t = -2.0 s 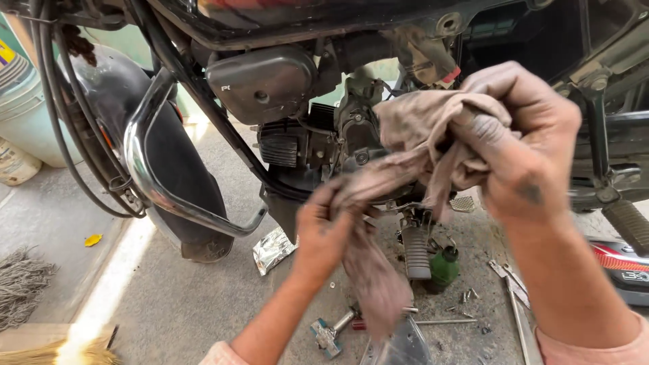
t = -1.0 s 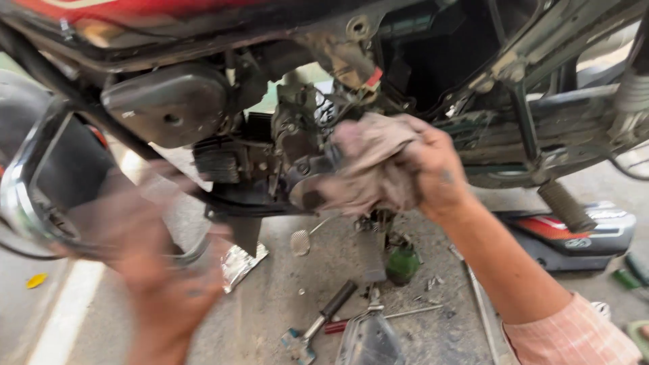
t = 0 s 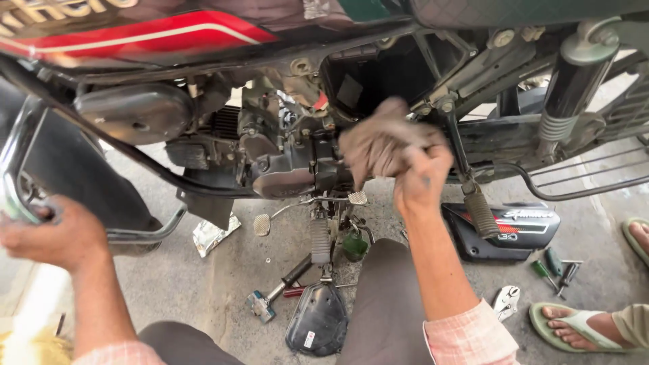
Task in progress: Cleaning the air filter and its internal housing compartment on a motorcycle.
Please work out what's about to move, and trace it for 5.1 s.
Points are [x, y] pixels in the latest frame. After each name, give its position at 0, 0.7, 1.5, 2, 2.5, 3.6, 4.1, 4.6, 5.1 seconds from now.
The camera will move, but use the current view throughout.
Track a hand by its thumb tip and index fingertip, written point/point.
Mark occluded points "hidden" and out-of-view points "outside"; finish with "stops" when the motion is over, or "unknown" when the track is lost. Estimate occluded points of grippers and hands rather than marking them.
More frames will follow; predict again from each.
dirty pinkish-brown rag: [383, 144] [377, 77] [376, 78] [379, 106] [400, 132] [331, 111] [337, 119] [351, 131] [349, 125]
left hand: [52, 219]/[22, 217] [61, 214]/[51, 213] [52, 216]/[48, 214] [51, 213]/[39, 216] [53, 210]/[46, 217] [60, 208]/[47, 211] [62, 209]/[52, 210] [58, 209]/[48, 210] [49, 208]/[46, 213]
right hand: [404, 151]/[406, 129] [370, 110]/[373, 97] [375, 117]/[377, 107] [388, 154]/[368, 135] [393, 146]/[394, 122] [322, 96]/[326, 89] [333, 113]/[330, 107] [345, 133]/[340, 125] [340, 139]/[345, 130]

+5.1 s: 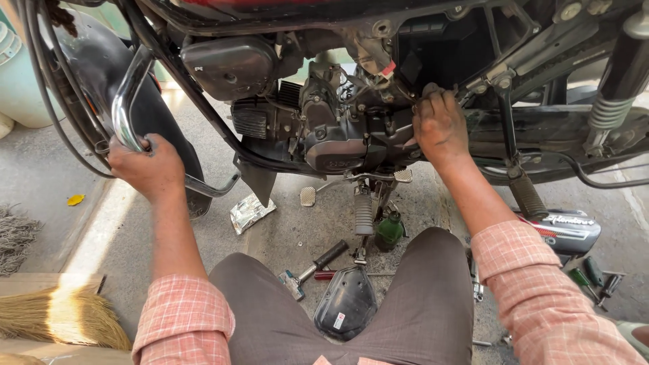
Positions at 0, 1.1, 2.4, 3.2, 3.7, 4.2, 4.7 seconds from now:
dirty pinkish-brown rag: [428, 96] [427, 111] [434, 117] [463, 107] [513, 121] [475, 167] [481, 225]
left hand: [148, 139]/[145, 143] [144, 141]/[142, 145] [150, 143]/[122, 137] [146, 141]/[142, 150] [145, 142]/[136, 142] [148, 146]/[143, 149] [146, 148]/[143, 149]
right hand: [416, 109]/[423, 100] [421, 113]/[423, 106] [428, 118]/[428, 102] [435, 135]/[432, 124] [557, 100]/[556, 97] [499, 146]/[502, 136] [478, 202]/[482, 188]

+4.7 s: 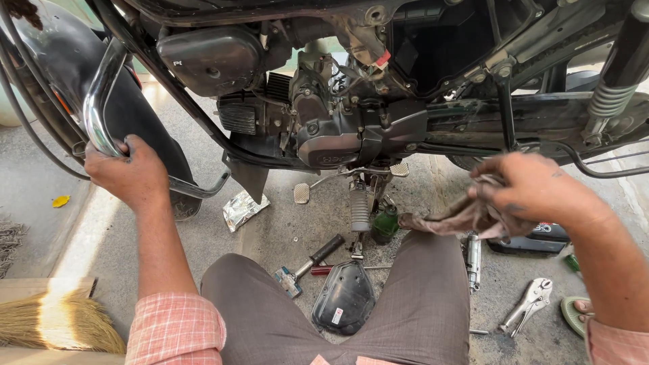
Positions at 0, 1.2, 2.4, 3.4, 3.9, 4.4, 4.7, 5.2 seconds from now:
dirty pinkish-brown rag: [477, 213] [439, 107] [434, 106] [440, 98] [432, 93] [411, 108] [413, 104] [414, 67]
left hand: [128, 145]/[125, 147] [130, 138]/[124, 146] [131, 146]/[124, 153] [133, 156]/[121, 152] [137, 142]/[117, 139] [139, 160]/[102, 158] [142, 154]/[121, 146] [143, 156]/[132, 155]
right hand: [474, 190]/[477, 175] [397, 101]/[422, 63] [436, 128]/[434, 101] [428, 110]/[432, 72] [431, 123]/[431, 92] [404, 94]/[410, 71] [406, 94]/[412, 81] [395, 113]/[393, 84]

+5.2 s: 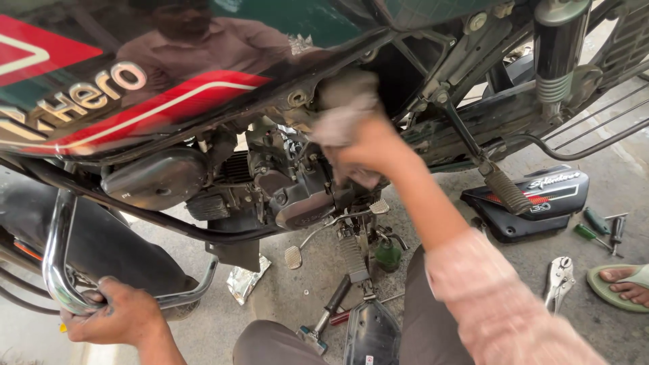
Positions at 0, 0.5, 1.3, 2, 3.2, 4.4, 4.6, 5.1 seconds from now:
dirty pinkish-brown rag: [347, 117] [345, 128] [288, 307] [126, 299] [125, 302] [376, 212] [367, 106] [370, 162]
left hand: [109, 291]/[98, 295] [109, 293]/[82, 302] [144, 324]/[109, 335] [73, 282]/[36, 300] [67, 289]/[36, 299] [131, 285]/[21, 320] [79, 288]/[54, 306] [88, 288]/[53, 304]
right hand: [345, 166]/[334, 136] [336, 136]/[348, 61] [342, 349]/[307, 320] [387, 98]/[374, 67] [356, 90]/[367, 89] [357, 227]/[360, 193] [378, 128]/[380, 102] [345, 191]/[356, 152]

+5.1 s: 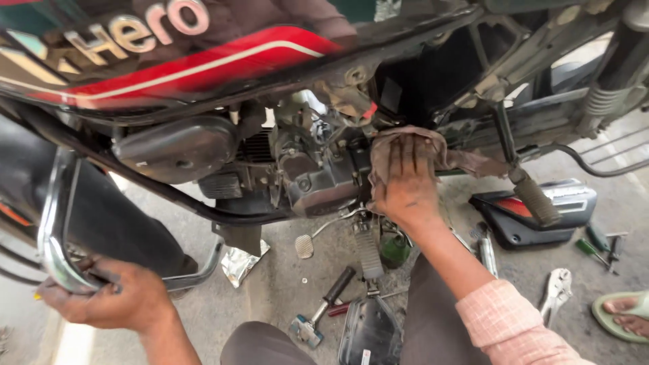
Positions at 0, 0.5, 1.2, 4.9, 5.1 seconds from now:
dirty pinkish-brown rag: [411, 154] [377, 232] [416, 137] stops
right hand: [377, 182]/[397, 141] [405, 210]/[386, 198] [420, 166]/[411, 137] [424, 134]/[414, 115] [419, 130]/[412, 108]

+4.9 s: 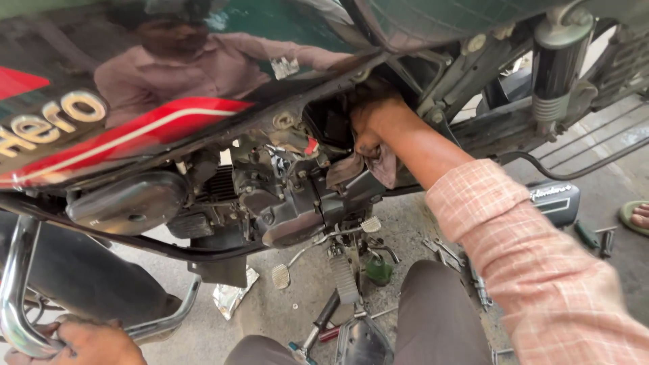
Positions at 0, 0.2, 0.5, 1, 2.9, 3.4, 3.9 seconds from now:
dirty pinkish-brown rag: [367, 157] [367, 157] [359, 135] [432, 228] [356, 102] [364, 129] [337, 119]
right hand: [376, 152]/[368, 134] [371, 149]/[363, 128] [371, 149]/[368, 130] [424, 232]/[411, 224] [352, 118]/[354, 100] [369, 154]/[362, 137] [339, 130]/[336, 103]

